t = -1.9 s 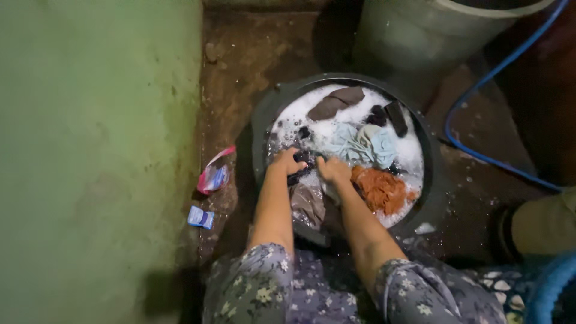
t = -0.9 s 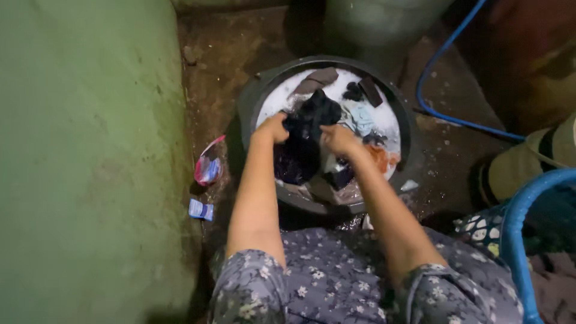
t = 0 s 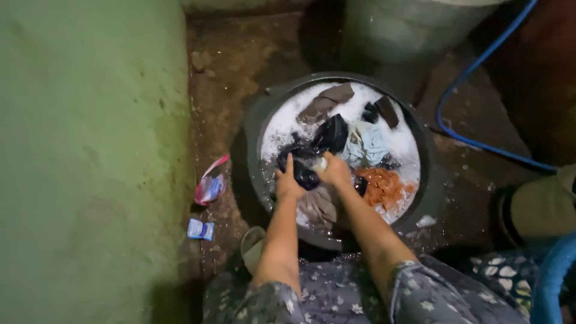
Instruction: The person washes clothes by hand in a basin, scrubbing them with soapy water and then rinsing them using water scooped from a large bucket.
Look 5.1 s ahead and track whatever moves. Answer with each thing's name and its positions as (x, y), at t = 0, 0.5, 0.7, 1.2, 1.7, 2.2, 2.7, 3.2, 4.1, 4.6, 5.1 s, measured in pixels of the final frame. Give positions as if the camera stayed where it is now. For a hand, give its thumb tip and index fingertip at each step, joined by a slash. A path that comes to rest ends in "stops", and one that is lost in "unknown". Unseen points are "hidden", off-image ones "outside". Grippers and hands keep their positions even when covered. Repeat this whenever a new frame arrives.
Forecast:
light blue garment: (365, 142) (365, 142) (365, 142) (365, 142) (365, 142) (369, 151) (339, 151) (335, 129) (335, 129) (343, 182) (333, 192)
large black garment: (311, 157) (317, 114) (326, 119) (320, 147) (319, 154) (321, 146) (312, 139) (312, 139) (306, 163) (291, 145) (291, 145)
small white cloth: (321, 164) (338, 148) (346, 140) (308, 191) (321, 183) (333, 175) (304, 181) (321, 168) (299, 171) (327, 176) (358, 182)
taupe garment: (317, 207) hidden hidden hidden (312, 211) (333, 224) stops
dark grey-brown garment: (327, 103) (327, 103) (327, 103) (327, 103) (327, 103) (327, 103) (327, 103) (327, 103) (319, 129) (336, 141) (315, 150)
scrub brush: (387, 112) (387, 112) (387, 112) (387, 112) (387, 112) (387, 112) (387, 112) (387, 112) (387, 112) (387, 112) (399, 125)
left hand: (308, 190)/(287, 153) (302, 124)/(295, 107) (314, 124)/(306, 104) (317, 165)/(293, 131) (305, 172)/(291, 160) (313, 169)/(288, 158) (313, 183)/(295, 164) (322, 179)/(297, 153) (311, 173)/(309, 176) (309, 176)/(298, 182) (308, 182)/(298, 183)
right hand: (322, 166)/(323, 158) (348, 135)/(347, 122) (321, 173)/(345, 125) (307, 196)/(298, 181) (309, 192)/(308, 175) (336, 165)/(348, 146) (318, 163)/(329, 160) (324, 162)/(345, 138) (344, 142)/(342, 137) (316, 171)/(320, 167) (378, 130)/(389, 120)

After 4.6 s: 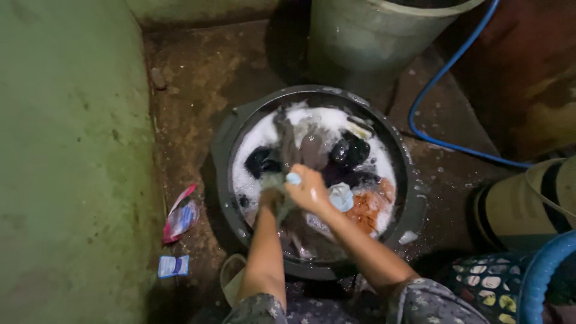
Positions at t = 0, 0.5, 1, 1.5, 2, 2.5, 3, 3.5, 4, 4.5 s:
light blue garment: (315, 191) (306, 201) (306, 201) (306, 201) (306, 201) (310, 184) (303, 149) (302, 142) stops
orange garment: (367, 209) (367, 209) (367, 209) (367, 209) (354, 223) (352, 192) (351, 157) (359, 121) (352, 146) (352, 146)
large black garment: (263, 162) (263, 162) (263, 162) (263, 162) (263, 162) (263, 162) (267, 169) (269, 173) (271, 176) (278, 172)
small white cloth: (272, 155) (273, 128) stops
taupe garment: (311, 238) (311, 238) (311, 238) (311, 238) (311, 238) (312, 218) (320, 191) (317, 166) (328, 137) (328, 137)
dark grey-brown garment: (304, 148) (285, 157) (285, 157) (285, 157) (285, 157) (284, 146) (272, 134) (258, 125) (273, 125) (273, 125)
scrub brush: (359, 125) (370, 124) (342, 136) (394, 190) (384, 189) (384, 189) hidden hidden hidden hidden
maroon garment: hidden hidden hidden hidden hidden hidden hidden (290, 233) (296, 235) (302, 221)
left hand: (284, 181)/(274, 186) (284, 188)/(274, 189) (283, 192)/(275, 190) (284, 198)/(277, 192) (304, 215)/(274, 186) (294, 205)/(282, 200) (299, 173)/(283, 158) (295, 135)/(280, 122) (258, 190)/(267, 197) (277, 178)/(284, 179)
right hand: (287, 181)/(291, 176) (351, 130)/(361, 118) (338, 152)/(353, 133) (387, 191)/(394, 188) (324, 238)/(323, 196) (323, 218)/(326, 201) (332, 169)/(330, 149) (338, 128)/(365, 101) (326, 223)/(329, 207) (324, 214)/(329, 206)

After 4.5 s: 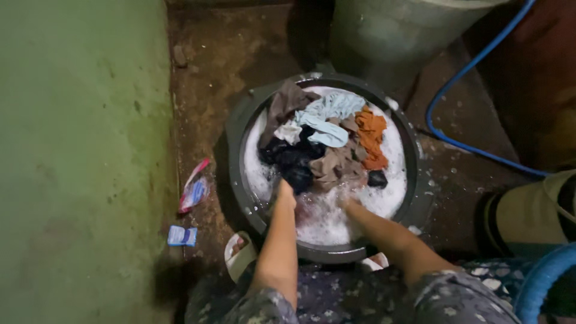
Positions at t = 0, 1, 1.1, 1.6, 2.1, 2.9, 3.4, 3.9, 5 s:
large black garment: (292, 160) (283, 114) (273, 107) (271, 123) stops
maroon garment: (311, 209) (332, 153) (320, 146) (301, 151) (293, 141) (315, 160) stops
pink and yellow patterned cloth: hidden hidden hidden hidden hidden (308, 194) (337, 173) (292, 182) (290, 177)
left hand: (289, 166)/(296, 169) (275, 121)/(286, 115) (275, 127)/(260, 131) (297, 178)/(281, 152) (316, 199)/(296, 186) (322, 163)/(307, 164) (342, 109)/(354, 106) (314, 188)/(305, 149) (297, 184)/(297, 173)
right hand: (332, 206)/(337, 200) (366, 133)/(380, 116) (352, 140)/(363, 119) (316, 198)/(307, 172) (317, 159)/(309, 134) (305, 194)/(312, 171) (355, 169)/(380, 135) (355, 151)/(370, 130) (345, 203)/(356, 196)

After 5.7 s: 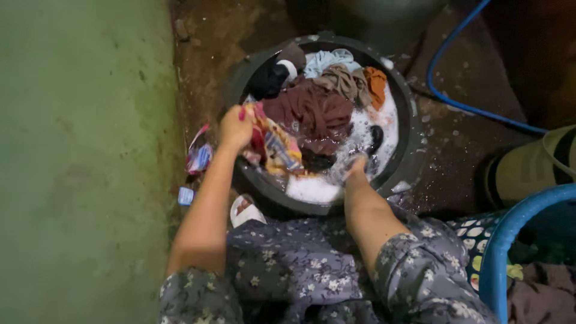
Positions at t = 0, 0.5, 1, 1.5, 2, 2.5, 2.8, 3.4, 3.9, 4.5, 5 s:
pink and yellow patterned cloth: (272, 142) (284, 175) (273, 180) (265, 190) (256, 180) stops
small navy cloth: (358, 162) (368, 130) (360, 124) (354, 120) (361, 129) (325, 156) (303, 152) (288, 140) (284, 139) (292, 150) (293, 142)
purple garment: hidden (347, 187) (342, 212) (341, 199) stops
left hand: (250, 111)/(249, 114) (284, 141)/(278, 137) (299, 142)/(292, 135) (269, 112)/(276, 119) (310, 142)/(312, 141) (299, 135)/(306, 138) (301, 141)/(307, 147) (292, 129)/(304, 127) (285, 153)/(280, 140) (291, 125)/(306, 127) (293, 128)/(302, 138)
right hand: (344, 150)/(347, 155) (383, 105)/(381, 108) (384, 96)/(381, 102) (348, 151)/(347, 128) (363, 114)/(370, 112) (325, 173)/(320, 158) (301, 140)/(298, 145) (291, 144)/(291, 144) (295, 157)/(289, 145) (287, 138)/(291, 146) (284, 152)/(285, 153)

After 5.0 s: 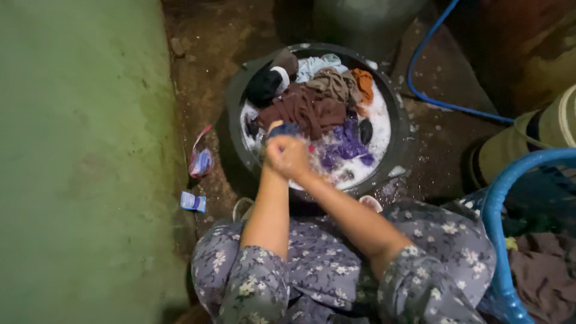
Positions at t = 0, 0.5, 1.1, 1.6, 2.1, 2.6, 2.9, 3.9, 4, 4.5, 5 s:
small navy cloth: (284, 132) (299, 146) (299, 133) (308, 143) (305, 149) (303, 133) (295, 133) (292, 124) (304, 133) (305, 135) (300, 128)
left hand: (283, 120)/(293, 129) (290, 132)/(302, 137) (290, 117)/(301, 118) (298, 126)/(306, 129) (292, 125)/(297, 143) (297, 117)/(307, 121) (290, 117)/(299, 121) (291, 109)/(303, 112) (297, 116)/(306, 118) (296, 117)/(298, 129) (257, 122)/(245, 115)
right hand: (277, 140)/(278, 142) (300, 166)/(294, 148) (287, 128)/(292, 126) (315, 113)/(315, 118) (305, 145)/(304, 138) (307, 113)/(306, 114) (298, 111)/(298, 114) (291, 125)/(291, 120) (304, 114)/(309, 118) (316, 111)/(319, 116) (334, 109)/(333, 100)

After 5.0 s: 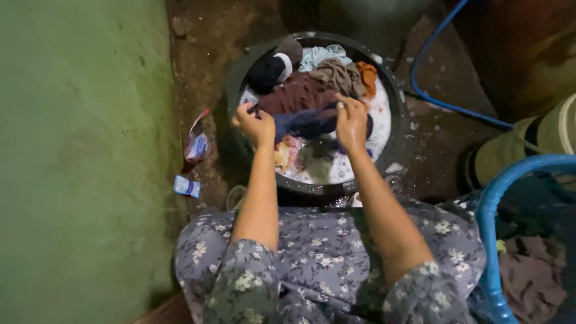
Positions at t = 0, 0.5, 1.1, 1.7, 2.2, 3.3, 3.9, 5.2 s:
small navy cloth: (304, 123) (294, 135) (308, 123) (299, 137) (308, 137) (293, 141) (318, 125) (302, 141)
left hand: (261, 114)/(250, 107) (294, 122)/(293, 127) (297, 118)/(305, 122) (286, 121)/(293, 136) (302, 118)/(314, 126) (287, 122)/(304, 127) (313, 108)/(317, 117) (296, 124)/(304, 129)
right hand: (341, 106)/(340, 98) (308, 147)/(313, 139) (291, 134)/(292, 139) (301, 160)/(299, 150) (310, 108)/(307, 115) (287, 129)/(290, 136) (318, 126)/(313, 98) (306, 147)/(305, 141)

